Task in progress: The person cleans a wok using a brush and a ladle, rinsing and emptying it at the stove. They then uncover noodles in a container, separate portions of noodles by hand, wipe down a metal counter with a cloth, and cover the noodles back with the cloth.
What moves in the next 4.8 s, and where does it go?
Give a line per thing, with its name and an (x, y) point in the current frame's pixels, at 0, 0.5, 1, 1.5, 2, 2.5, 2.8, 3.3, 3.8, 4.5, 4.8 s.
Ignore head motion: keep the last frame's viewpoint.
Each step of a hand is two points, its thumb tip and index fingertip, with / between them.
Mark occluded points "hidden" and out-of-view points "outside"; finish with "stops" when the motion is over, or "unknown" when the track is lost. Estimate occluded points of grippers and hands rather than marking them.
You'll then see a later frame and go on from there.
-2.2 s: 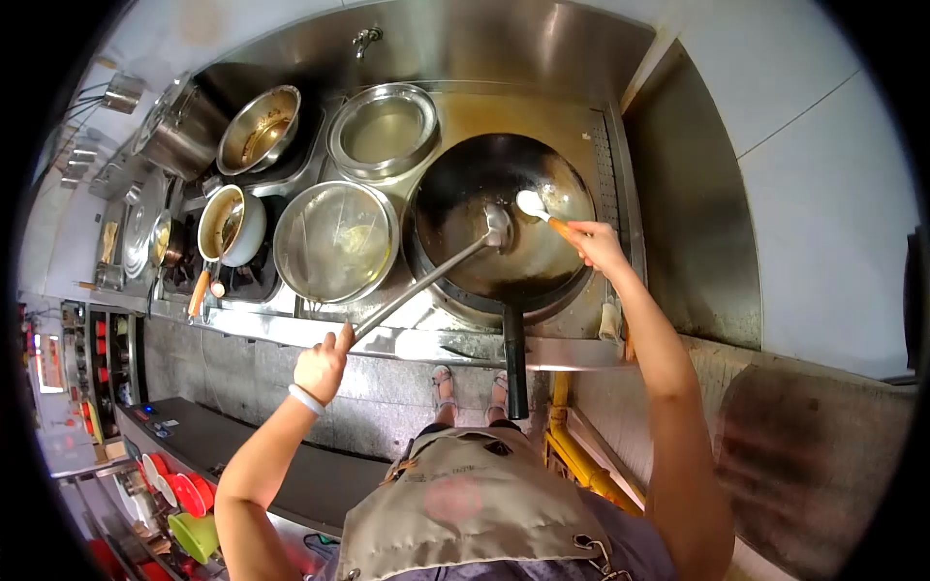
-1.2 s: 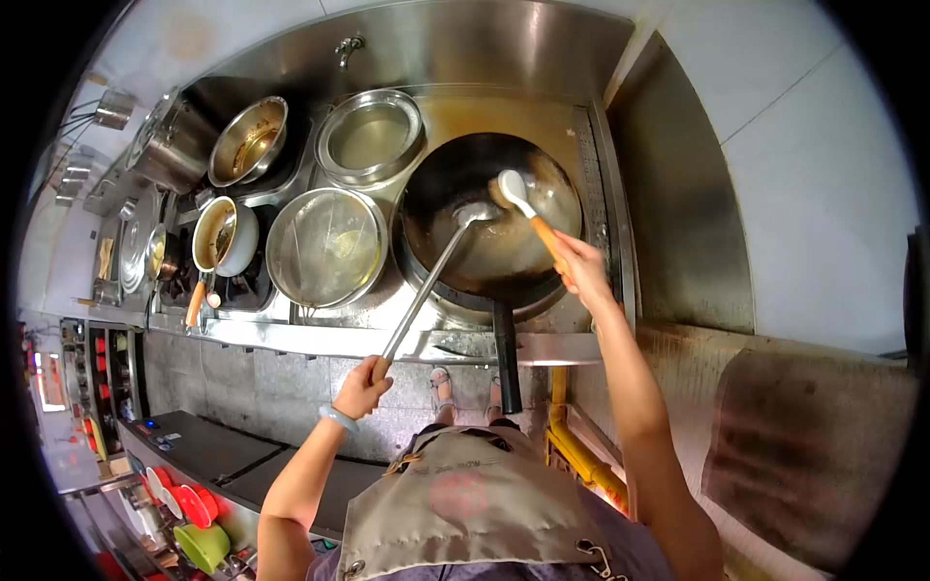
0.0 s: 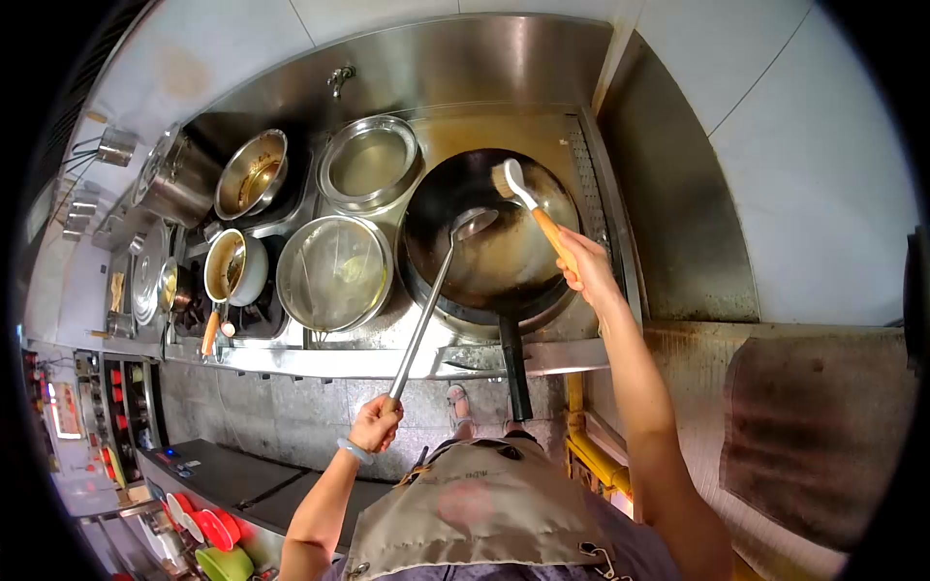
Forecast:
white-headed brush with wooden handle: (541, 216) (534, 236) (542, 230) (536, 250) (528, 241) (539, 231) (519, 226) (548, 237) (505, 226) (495, 235) (515, 232)
long steel ladle with wooden grip: (427, 309) (411, 283) (416, 312) (428, 300) (409, 308) (413, 302) (413, 300) (425, 300) (430, 298) (439, 307) (449, 313)
left hand: (399, 410)/(399, 409) (397, 393)/(396, 392) (394, 395)/(393, 386) (409, 402)/(409, 388) (371, 381)/(359, 381) (354, 353)/(344, 354) (349, 350)/(341, 340) (394, 370)/(401, 375) (391, 359)/(406, 359) (400, 368)/(421, 369) (414, 370)/(437, 371)
right hand: (561, 234)/(555, 229) (544, 245)/(550, 233) (562, 240)/(559, 233) (544, 251)/(540, 246) (546, 258)/(549, 245) (550, 241)/(555, 227) (540, 232)/(542, 226) (559, 246)/(562, 240) (525, 244)/(515, 224) (504, 241)/(506, 228) (526, 240)/(528, 227)

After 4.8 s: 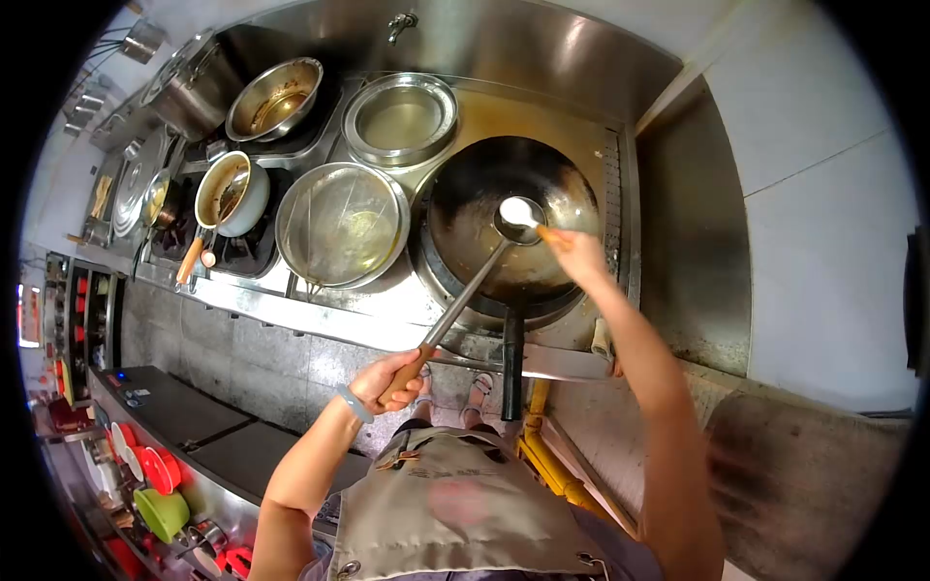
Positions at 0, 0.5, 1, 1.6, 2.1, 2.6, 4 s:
white-headed brush with wooden handle: (542, 229) (555, 233) (594, 280) (602, 298) (604, 308) (571, 263) (567, 282)
long steel ladle with wooden grip: (464, 296) (467, 295) (468, 281) (472, 311) (435, 294) (437, 302) (366, 158)
left hand: (415, 348)/(436, 353) (419, 347)/(436, 349) (432, 345)/(436, 341) (423, 364)/(448, 371) (379, 393)/(376, 360) (394, 395)/(386, 363) (321, 162)/(347, 170)
right hand: (552, 241)/(555, 229) (574, 247)/(562, 232) (603, 304)/(609, 287) (611, 324)/(615, 310) (609, 331)/(614, 315) (571, 287)/(581, 268) (571, 312)/(584, 295)

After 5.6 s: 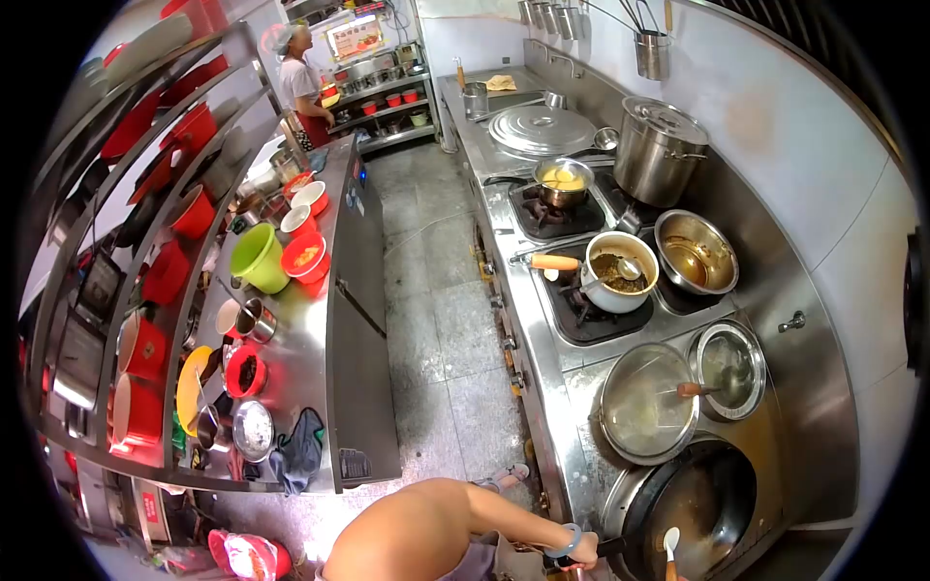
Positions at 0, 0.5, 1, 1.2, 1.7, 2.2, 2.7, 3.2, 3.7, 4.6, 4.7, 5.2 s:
black wok with long handle: (697, 508) (715, 512) (753, 500) (759, 500) (770, 492) (770, 491) (773, 490) stops
white-headed brush with wooden handle: (671, 564) (693, 564) (746, 557) (740, 551) (773, 523) (753, 512) (773, 517) (769, 501) (758, 502) (773, 481) (772, 470) (779, 458)
left hand: (584, 563)/(578, 561) (608, 563)/(601, 562) (660, 560)/(654, 558) (674, 555)/(670, 552) (698, 543)/(694, 540) (702, 529)/(701, 521) (714, 526)/(713, 519) (717, 524)/(716, 516) (713, 524)/(714, 514) (741, 507)/(738, 501) (743, 508)/(741, 501) (749, 508)/(746, 503)
right hand: (671, 577)/(678, 575) (695, 577)/(701, 578) (741, 572)/(750, 568) (743, 564)/(746, 560) (772, 528)/(776, 532) (762, 527)/(757, 529) (774, 523)/(780, 523) (770, 507)/(773, 509) (766, 517)/(761, 517) (777, 488)/(781, 491) (773, 486)/(769, 492) (779, 469)/(782, 472)

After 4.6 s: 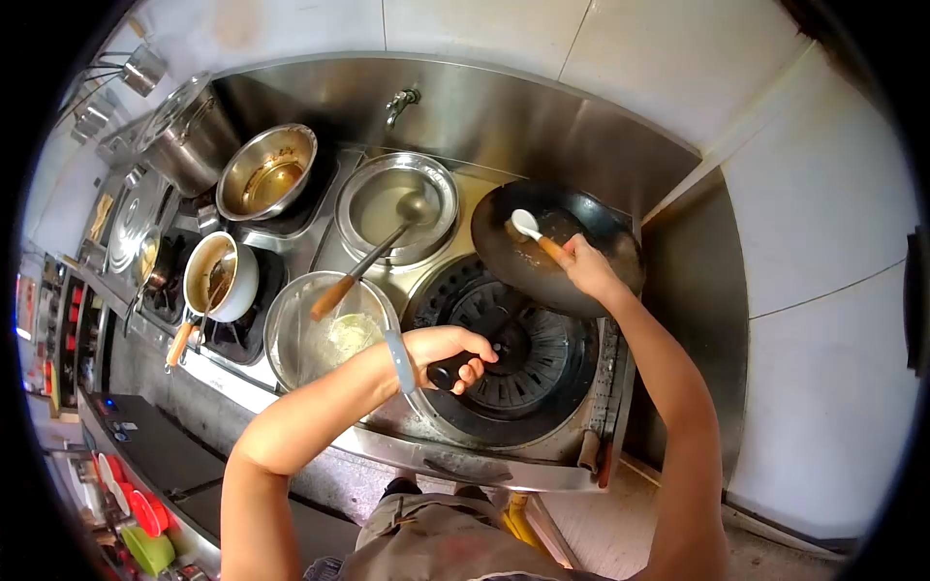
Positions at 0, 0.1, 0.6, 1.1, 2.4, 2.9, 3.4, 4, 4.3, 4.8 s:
black wok with long handle: (557, 248) (557, 246) (560, 243) (561, 245) (560, 258) (566, 262) (571, 265) (570, 265) (573, 265) (583, 266)
white-headed brush with wooden handle: (546, 244) (524, 244) (530, 218) (542, 261) (524, 264) (570, 295) (605, 320) (614, 316) (576, 306) (651, 294)
left hand: (497, 350)/(480, 352) (499, 348)/(483, 351) (507, 342)/(492, 345) (510, 356)/(497, 359) (496, 396)/(480, 399) (499, 405)/(489, 408) (506, 412)/(498, 413) (509, 414)/(502, 413) (510, 414)/(505, 413) (522, 409)/(515, 409)
right hand: (561, 245)/(572, 240) (544, 257)/(552, 260) (542, 227)/(552, 222) (559, 269)/(564, 267) (544, 268)/(545, 272) (579, 299)/(584, 305) (611, 322)/(621, 329) (622, 320)/(631, 322) (597, 305)/(598, 308) (665, 305)/(669, 302)

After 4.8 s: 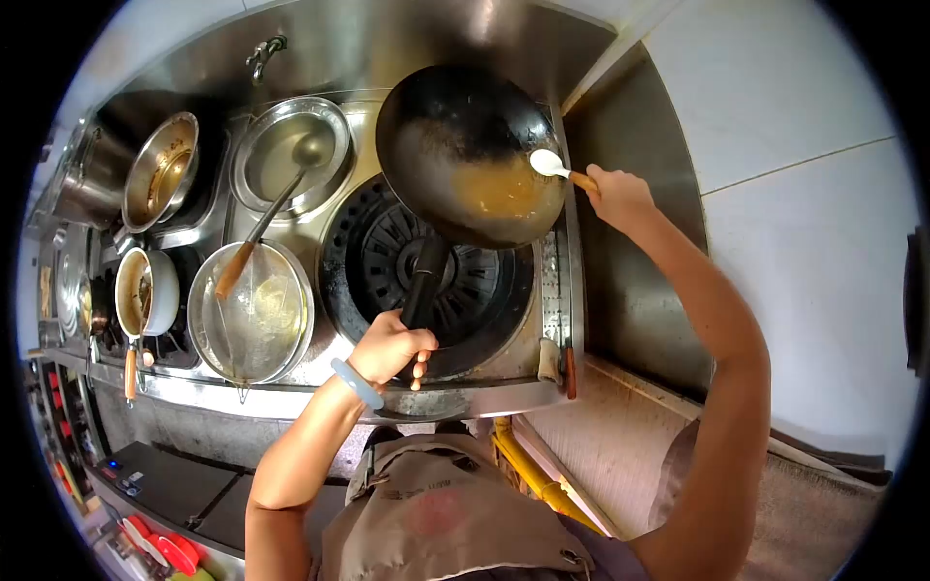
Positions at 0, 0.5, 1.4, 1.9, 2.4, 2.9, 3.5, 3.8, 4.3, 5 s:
black wok with long handle: (472, 157) (472, 156) (475, 151) (481, 151) (470, 145) (456, 132) (458, 131) (463, 131) (459, 131) (468, 129)
white-headed brush with wooden handle: (575, 177) (538, 228) (584, 188) (569, 156) (516, 196) (527, 138) (503, 170) (532, 144) (515, 166) (545, 160)
left hand: (438, 337)/(429, 337) (444, 339)/(435, 342) (433, 322)/(424, 330) (430, 325)/(417, 330) (401, 304)/(382, 306) (373, 253)/(353, 256) (390, 272)/(368, 277) (395, 268)/(374, 276) (381, 276)/(364, 277) (395, 265)/(377, 271)
right hand: (594, 188)/(599, 184) (569, 228)/(580, 230) (600, 190)/(608, 189) (583, 164)/(582, 154) (544, 194)/(557, 191) (528, 134)/(538, 134) (513, 162)/(535, 164) (536, 141)/(552, 143) (525, 167)/(543, 167) (553, 157)/(560, 152)

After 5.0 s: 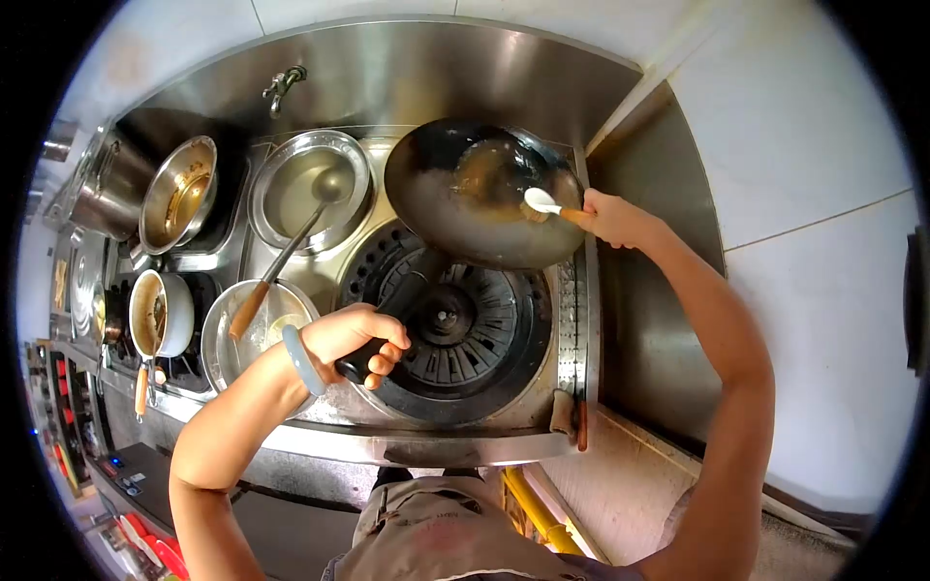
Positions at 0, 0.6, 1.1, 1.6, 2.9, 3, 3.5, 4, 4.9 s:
black wok with long handle: (485, 193) (497, 202) (494, 205) (488, 203) (547, 186) (558, 188) (576, 200) (559, 222) (440, 366)
white-headed brush with wooden handle: (567, 214) (564, 222) (564, 240) (478, 237) (611, 340) (611, 352) (610, 385) (612, 399) (613, 409)
left hand: (406, 335)/(388, 341) (425, 366)/(403, 372) (429, 366)/(410, 376) (407, 358)/(399, 358) (462, 326)/(450, 336) (467, 325)/(456, 333) (477, 348)/(461, 346) (482, 368)/(477, 384) (466, 495)/(471, 492)
right hand: (576, 210)/(583, 205) (573, 225)/(587, 220) (572, 252)/(582, 246) (504, 239)/(511, 234) (614, 359)/(614, 355) (615, 372)/(616, 367) (612, 403)/(611, 397) (615, 419)/(613, 411) (604, 407)/(603, 399)

